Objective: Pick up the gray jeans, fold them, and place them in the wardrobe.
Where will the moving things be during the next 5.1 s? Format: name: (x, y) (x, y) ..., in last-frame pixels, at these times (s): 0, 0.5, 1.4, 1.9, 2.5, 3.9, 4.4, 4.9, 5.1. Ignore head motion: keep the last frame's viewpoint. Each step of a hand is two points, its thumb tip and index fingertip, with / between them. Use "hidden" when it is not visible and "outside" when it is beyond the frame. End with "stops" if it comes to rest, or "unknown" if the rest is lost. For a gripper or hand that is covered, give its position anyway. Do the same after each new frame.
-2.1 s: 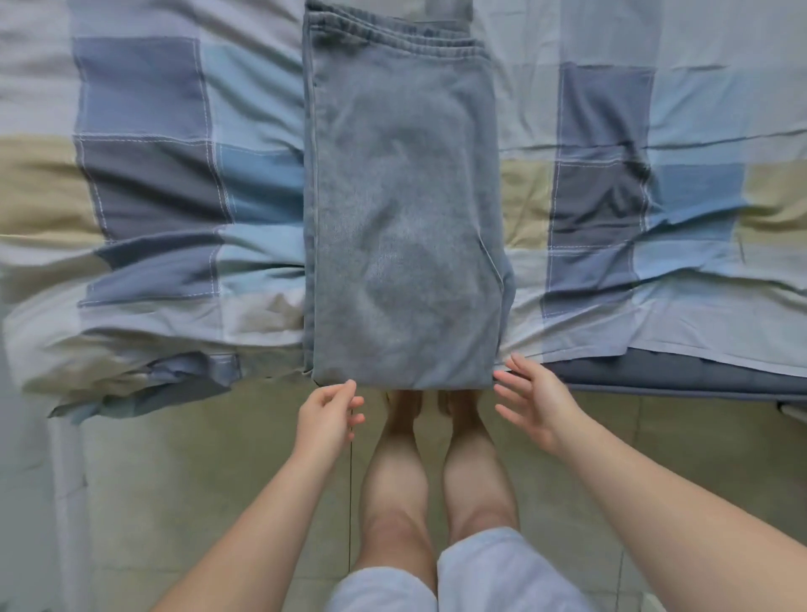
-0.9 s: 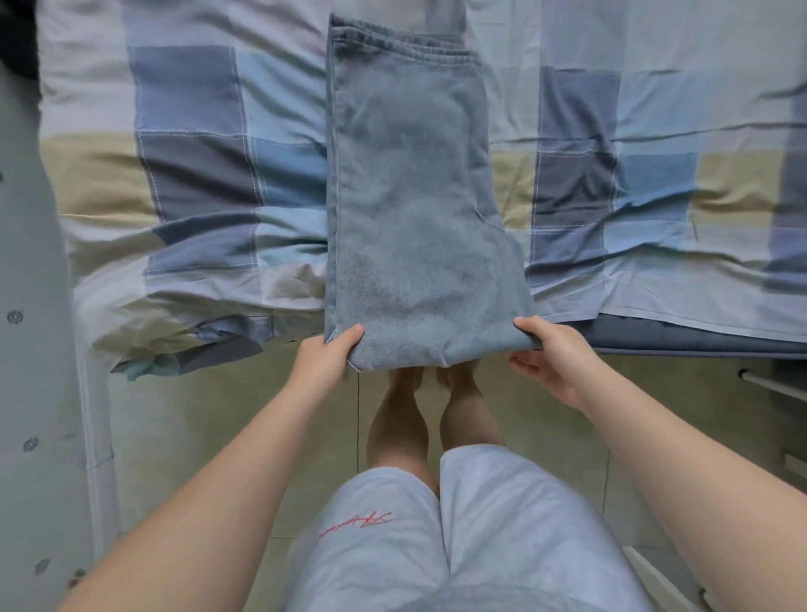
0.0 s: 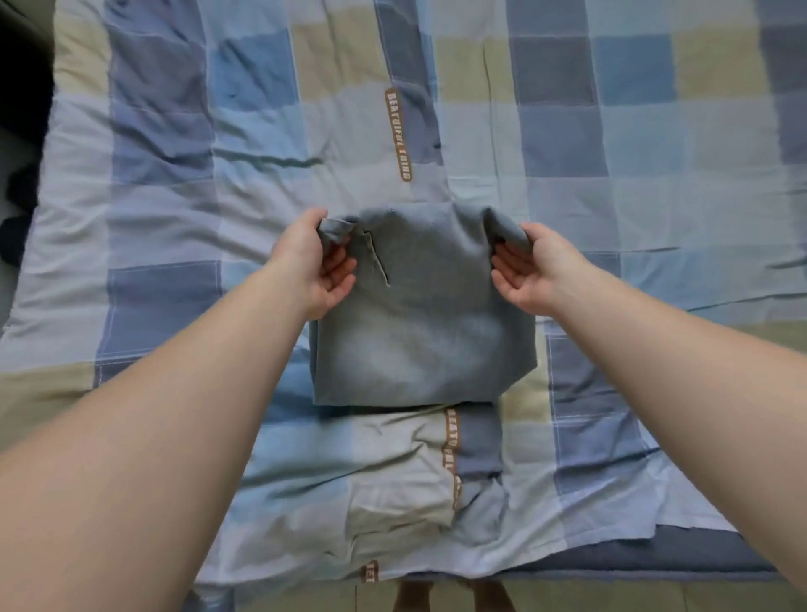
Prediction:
gray jeans: (424, 309) (408, 307) (414, 314) (468, 463) outside hidden hidden hidden hidden
left hand: (330, 211)/(353, 235) (394, 332)/(373, 281) (377, 304)/(329, 322) (423, 443)/(401, 456) outside unknown
right hand: (509, 223)/(494, 233) (439, 331)/(448, 290) (465, 315)/(459, 319) (522, 445)/(516, 464) outside unknown

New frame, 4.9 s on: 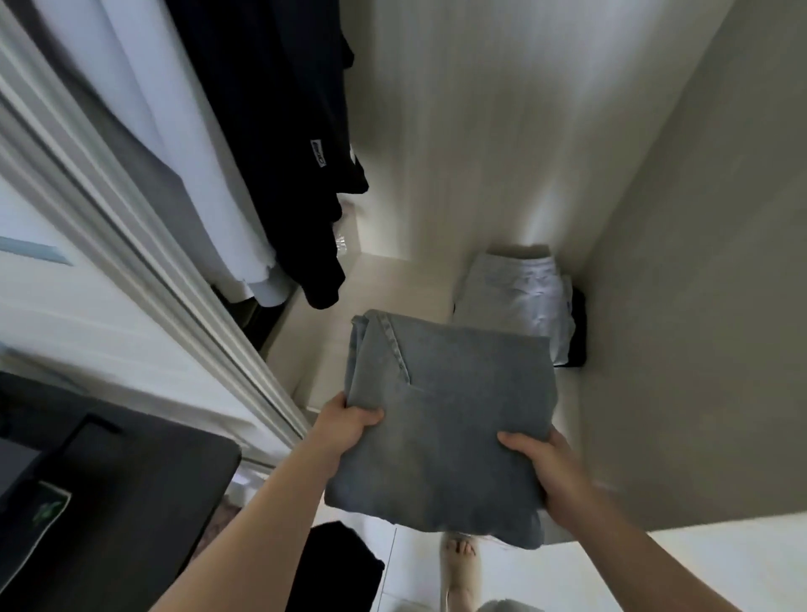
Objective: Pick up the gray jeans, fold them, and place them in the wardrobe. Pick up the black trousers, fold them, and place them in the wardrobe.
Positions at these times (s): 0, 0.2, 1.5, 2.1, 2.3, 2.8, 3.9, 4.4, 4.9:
gray jeans: (448, 423) (426, 398) (385, 356) (402, 291) (400, 290) (389, 293) stops
black trousers: (338, 570) (338, 570) (338, 570) (338, 570) (338, 570) (338, 570) (338, 570) (338, 570) outside
left hand: (384, 418)/(369, 402) (366, 390)/(351, 378) (360, 415)/(366, 387) (379, 325)/(387, 307) (383, 330)/(386, 308) (401, 387)/(392, 364) outside outside outside
right hand: (496, 439)/(502, 418) (463, 409)/(468, 390) (406, 418)/(405, 381) (413, 331)/(415, 298) (415, 331)/(416, 299) (421, 383)/(430, 359) outside/(367, 553) outside outside

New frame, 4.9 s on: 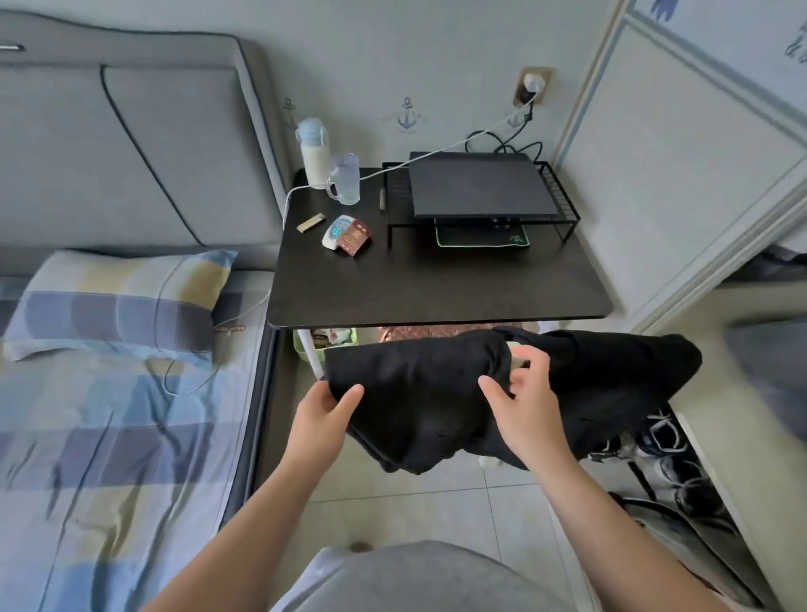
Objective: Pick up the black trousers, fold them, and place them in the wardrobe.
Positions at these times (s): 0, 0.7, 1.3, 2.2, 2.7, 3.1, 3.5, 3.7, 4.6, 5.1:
black trousers: (473, 397) (468, 405) (507, 345) hidden hidden hidden outside outside outside outside
left hand: (357, 385)/(351, 389) (345, 333)/(359, 329) (364, 198)/(370, 181) unknown
right hand: (482, 379)/(509, 353) (503, 330)/(497, 337) (683, 151)/(655, 168) unknown

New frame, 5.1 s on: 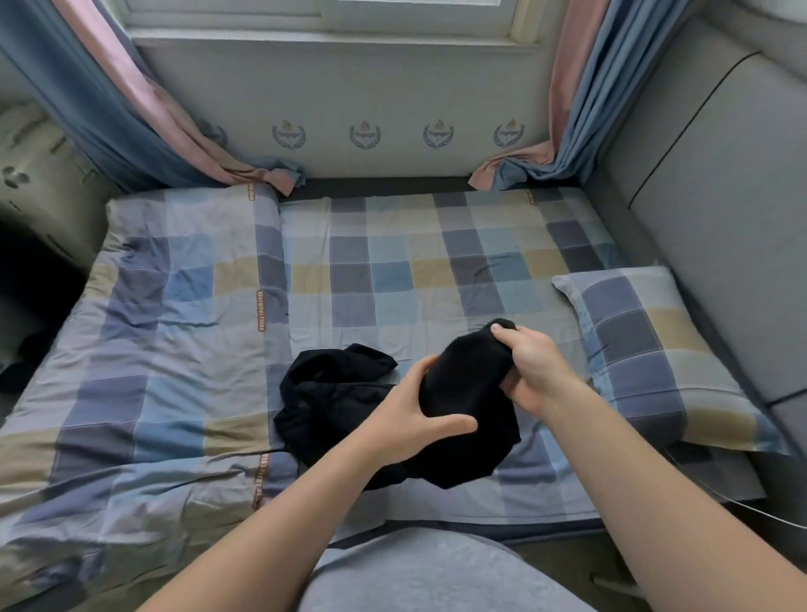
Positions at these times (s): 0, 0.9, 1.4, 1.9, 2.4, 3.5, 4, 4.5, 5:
black trousers: (441, 401) (406, 329) (428, 341) (420, 333) (429, 364) (464, 358) (429, 356) (436, 366) (493, 404)
left hand: (478, 423)/(451, 360) (414, 241)/(421, 238) (440, 351)/(441, 337) (424, 341)/(432, 347) (452, 253)/(462, 262) (476, 366)/(452, 323) (418, 276)/(416, 276) (401, 275)/(401, 293) (485, 357)/(463, 351)
right hand: (490, 328)/(479, 332) (388, 357)/(391, 322) (448, 281)/(446, 281) (475, 258)/(457, 259) (409, 395)/(408, 363) (478, 258)/(461, 274) (480, 345)/(492, 294) (503, 335)/(488, 331) (519, 270)/(508, 268)

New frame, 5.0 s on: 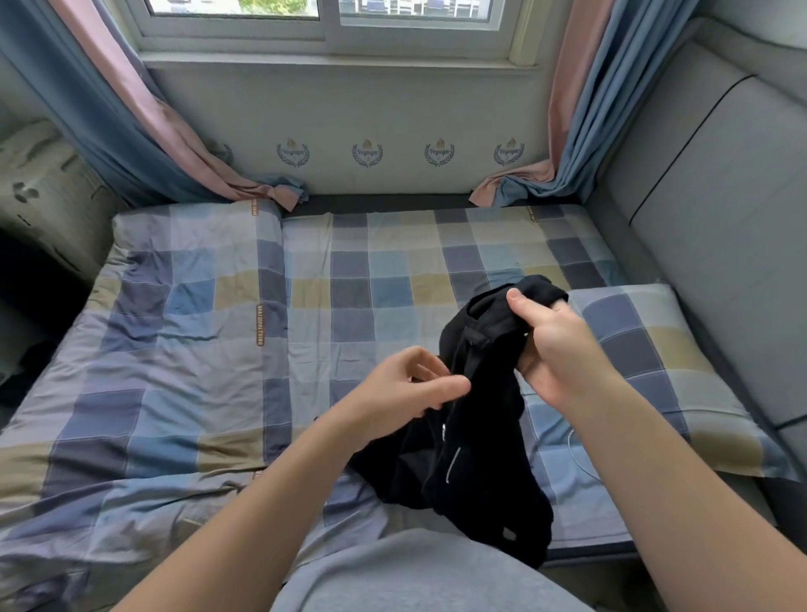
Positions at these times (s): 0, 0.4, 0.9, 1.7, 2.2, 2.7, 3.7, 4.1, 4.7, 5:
black trousers: (479, 429) (468, 403) (475, 420) (441, 416) (421, 408) (436, 409) (416, 424) (409, 372) (390, 186) (409, 37)
left hand: (469, 381)/(450, 374) (469, 340)/(444, 320) (381, 388)/(374, 382) (404, 306)/(403, 305) (335, 308)/(358, 283) (290, 380)/(288, 373) (252, 389)/(265, 386) (267, 323)/(270, 306) outside outside
right hand: (506, 292)/(496, 289) (486, 275)/(478, 266) (535, 311)/(504, 286) (492, 349)/(497, 353) (530, 398)/(523, 400) (564, 356)/(568, 340) (538, 366)/(522, 368) (537, 313)/(533, 301) outside outside

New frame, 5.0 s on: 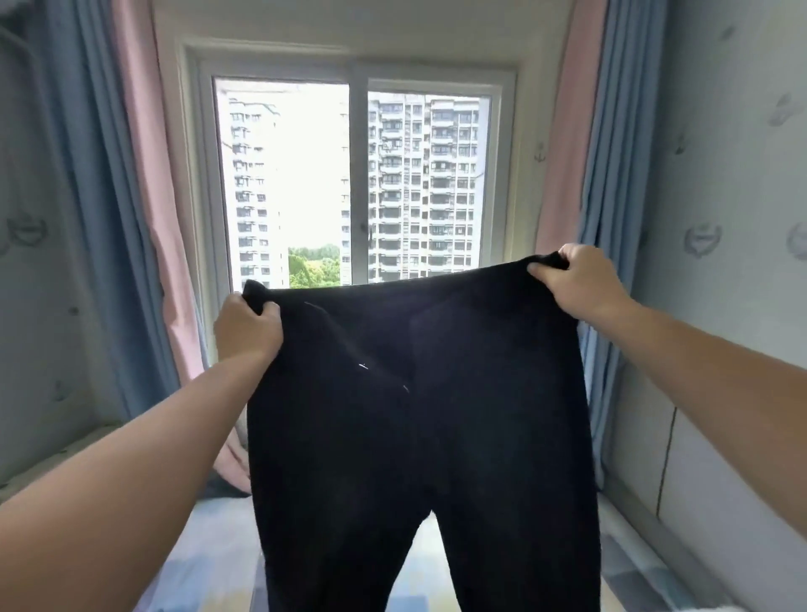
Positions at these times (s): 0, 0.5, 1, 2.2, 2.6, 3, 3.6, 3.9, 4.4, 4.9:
black trousers: (422, 435) (417, 411) (398, 381) (242, 381) (115, 395) outside hidden hidden outside outside
left hand: (268, 301)/(251, 303) (294, 316)/(313, 325) (373, 246)/(387, 255) (190, 231)/(201, 207) (22, 177)/(3, 156) outside unknown
right hand: (529, 263)/(541, 277) (528, 301)/(524, 300) (429, 257)/(437, 263) (294, 291)/(313, 296) (198, 217)/(205, 216) outside/(15, 155) unknown

